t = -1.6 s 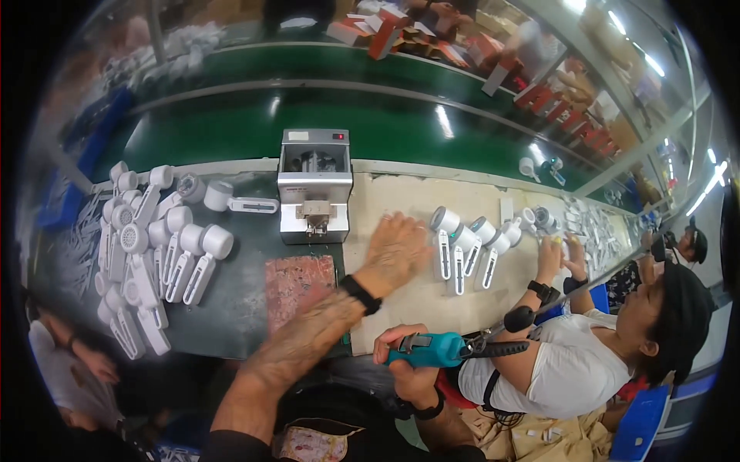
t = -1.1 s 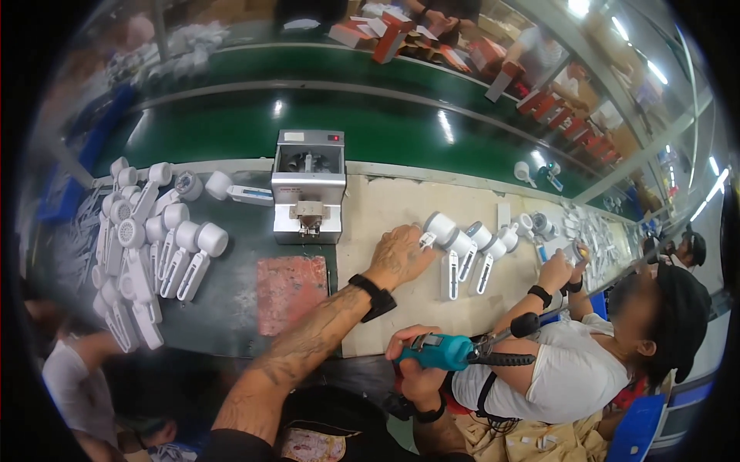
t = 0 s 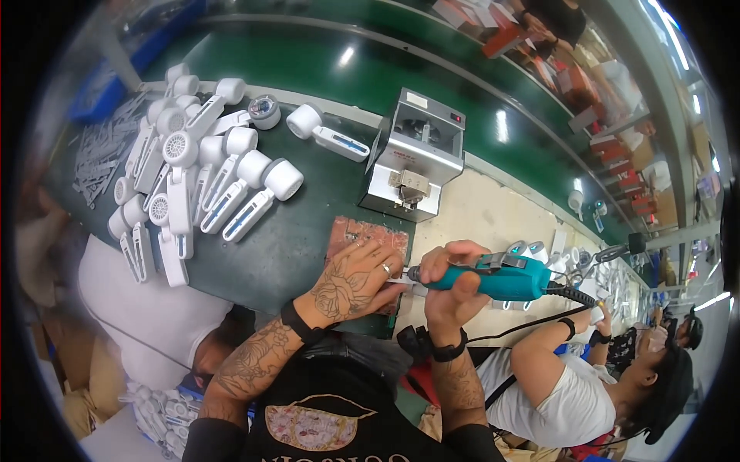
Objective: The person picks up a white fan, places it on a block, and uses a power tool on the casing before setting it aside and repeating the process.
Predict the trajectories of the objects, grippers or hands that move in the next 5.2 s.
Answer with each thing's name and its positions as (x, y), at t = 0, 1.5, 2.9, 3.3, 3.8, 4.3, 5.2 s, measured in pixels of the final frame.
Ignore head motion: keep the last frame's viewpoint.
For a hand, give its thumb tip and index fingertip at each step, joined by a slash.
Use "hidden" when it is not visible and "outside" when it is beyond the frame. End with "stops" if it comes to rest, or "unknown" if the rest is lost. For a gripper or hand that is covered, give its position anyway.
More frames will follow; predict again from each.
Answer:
teal electric screwdriver: (491, 277) (477, 164) (488, 209) (475, 168) (486, 242) (476, 250) (509, 342)
white handheld fan: (400, 278) (399, 261) (407, 259) (400, 260) (401, 258) (398, 259) (253, 143)
left hand: (402, 286)/(397, 268) (390, 273)/(402, 241) (398, 272)/(401, 243) (388, 268)/(403, 240) (386, 266)/(399, 237) (386, 268)/(399, 240) (247, 156)/(248, 134)
right hand: (474, 285)/(454, 245) (451, 153)/(440, 149) (464, 194)/(452, 195) (445, 155)/(438, 159) (461, 239)/(446, 224) (436, 247)/(432, 244) (493, 352)/(476, 318)

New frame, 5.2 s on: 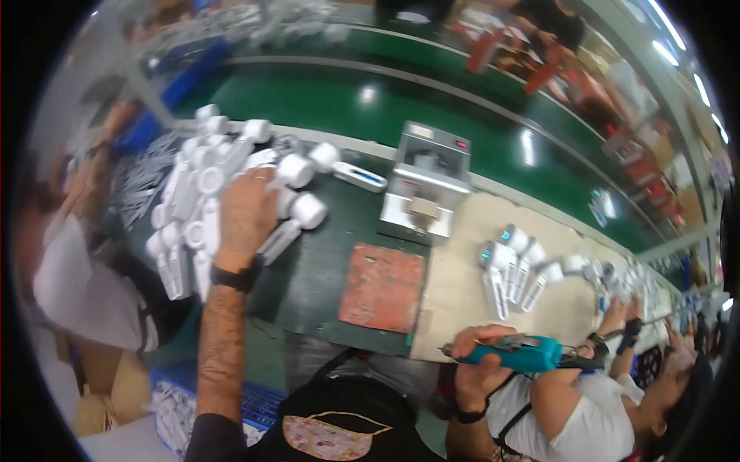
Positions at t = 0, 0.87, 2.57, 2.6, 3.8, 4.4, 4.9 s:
teal electric screwdriver: (515, 352) (514, 354) (477, 249) (476, 248) (487, 227) (477, 278) (522, 324)
white handheld fan: (494, 281) (495, 274) (408, 284) (407, 284) (410, 284) (409, 289) (421, 308)
left hand: (273, 191)/(272, 171) (484, 287)/(473, 269) (409, 302)/(413, 269) (409, 302)/(413, 269) (404, 291)/(411, 266) (405, 295)/(410, 273) (404, 318)/(412, 299)
right hand: (495, 361)/(483, 331) (482, 355)/(491, 329) (450, 249)/(442, 236) (448, 249)/(440, 239) (448, 222)/(443, 220) (443, 275)/(441, 271) (500, 325)/(482, 299)

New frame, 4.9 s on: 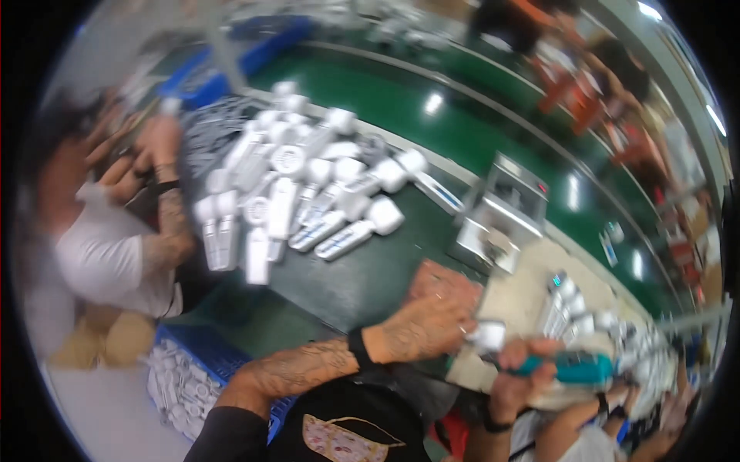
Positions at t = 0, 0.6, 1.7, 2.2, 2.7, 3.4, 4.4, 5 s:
teal electric screwdriver: (564, 368) (545, 366) (529, 374) (525, 404) (548, 387) (563, 247) (542, 286) (556, 251)
white handheld fan: (472, 335) (264, 191) hidden (261, 156) stops
white handheld fan: (557, 298) (557, 298) (557, 298) (557, 298) (544, 313) (471, 311) stops
left hand: (452, 340)/(465, 325) (254, 212)/(241, 194) (224, 134)/(217, 117) (555, 314)/(542, 294) (535, 321)/(538, 307) (461, 319)/(474, 291) stops
right hand: (548, 366)/(534, 339) (530, 369)/(527, 340) (504, 376)/(506, 347) (504, 416)/(504, 375) (532, 391)/(532, 360) (545, 242)/(534, 223) (524, 282)/(512, 270) (531, 241)/(522, 234)

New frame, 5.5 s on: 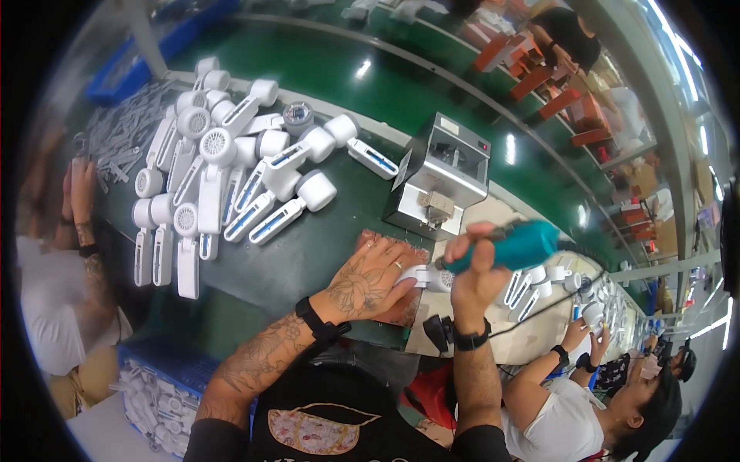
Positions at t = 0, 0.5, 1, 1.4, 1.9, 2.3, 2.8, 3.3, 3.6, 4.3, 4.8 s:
teal electric screwdriver: (509, 248) (486, 269) (517, 296) (508, 340) (497, 351) (488, 374) (517, 345) (520, 326) (533, 281) (504, 227) (504, 256)
white handheld fan: (421, 276) (411, 273) (429, 289) (166, 151) (177, 148) (185, 145) stops
white handheld fan: (521, 272) (521, 272) (521, 272) (521, 272) (521, 272) (521, 272) (501, 279) (427, 292) (425, 286) (420, 282) (421, 280)
left hand: (408, 284)/(418, 256) (407, 283)/(417, 257) (407, 302)/(419, 275) (163, 186)/(151, 167) (162, 149)/(157, 130) (515, 284)/(507, 264) (493, 289)/(490, 268) (411, 301)/(416, 285) (414, 295)/(419, 273) (413, 292)/(419, 258) (412, 292)/(420, 265)
right hand: (483, 239)/(469, 226) (465, 268)/(454, 258) (514, 296)/(493, 276) (498, 351)/(487, 318) (468, 359)/(467, 324) (457, 384)/(459, 346) (500, 348)/(497, 324) (503, 324)/(494, 291) (523, 282)/(498, 244) (479, 214)/(465, 210) (473, 247)/(461, 248)

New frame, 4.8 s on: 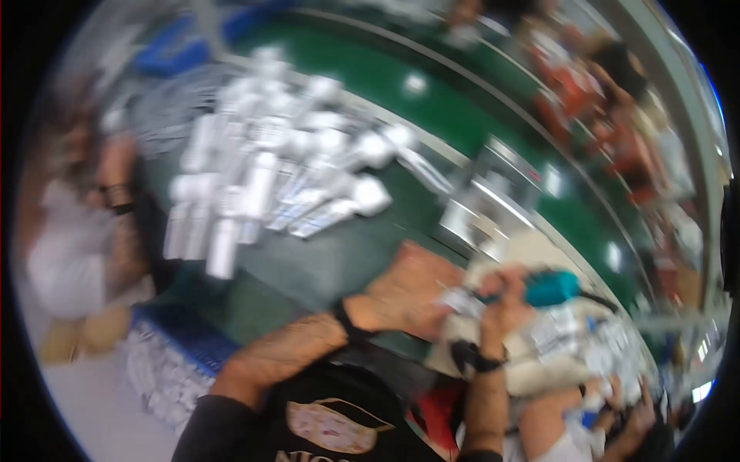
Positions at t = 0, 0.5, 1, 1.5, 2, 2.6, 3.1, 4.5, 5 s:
teal electric screwdriver: (541, 289) (548, 286) (543, 228) (542, 309) (533, 314) (548, 387) (526, 383) (540, 345) (537, 326)
white handheld fan: (458, 300) (471, 309) (453, 303) (456, 300) (458, 300) (322, 187) hidden (249, 130) (249, 130)
white handheld fan: (558, 321) (558, 321) (558, 321) (558, 321) (558, 321) (558, 321) (558, 321) (460, 318) (452, 316)
left hand: (446, 310)/(459, 285) (457, 313)/(467, 280) (448, 315)/(460, 284) (447, 309)/(457, 282) (448, 310)/(462, 281) (314, 215)/(306, 189) (244, 118)/(241, 97) (441, 321)/(453, 304) (445, 324)/(449, 306)
right hand: (513, 275)/(502, 274) (531, 268)/(519, 266) (521, 213)/(514, 212) (523, 305)/(509, 285) (508, 307)/(501, 302) (551, 402)/(538, 361) (502, 385)/(501, 350) (525, 352)/(507, 306) (524, 332)/(505, 292)

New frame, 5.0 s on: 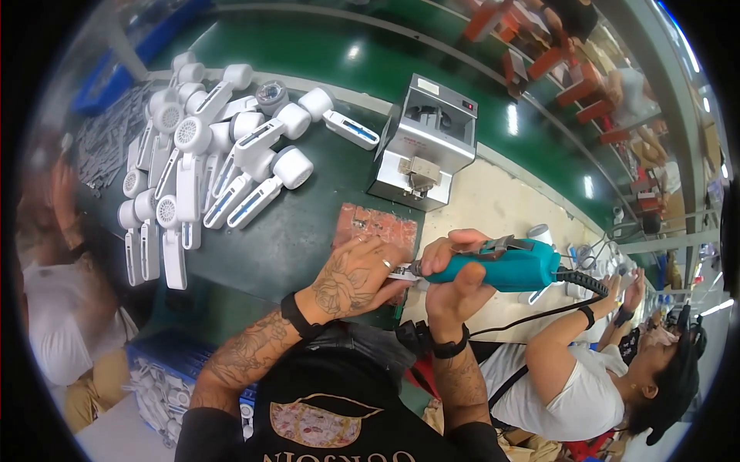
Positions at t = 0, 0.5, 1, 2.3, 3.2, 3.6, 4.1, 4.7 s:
teal electric screwdriver: (499, 266) (498, 269) (501, 268) (489, 225) (481, 152) (505, 240) (494, 252) (507, 316)
white handheld fan: (404, 273) (404, 277) (405, 273) (406, 256) (403, 258) (405, 256) (404, 256) (392, 280)
left hand: (404, 283)/(403, 262) (405, 285)/(393, 269) (406, 283)/(407, 260) (399, 269)/(402, 237) (401, 270)/(402, 239) (398, 265)/(403, 237) (400, 264)/(408, 234) (380, 280)/(385, 258)
right hand: (481, 276)/(455, 234) (474, 279)/(453, 236) (476, 275)/(451, 230) (466, 226)/(449, 208) (457, 144)/(448, 140) (481, 235)/(460, 214) (458, 249)/(450, 241) (543, 330)/(514, 282)

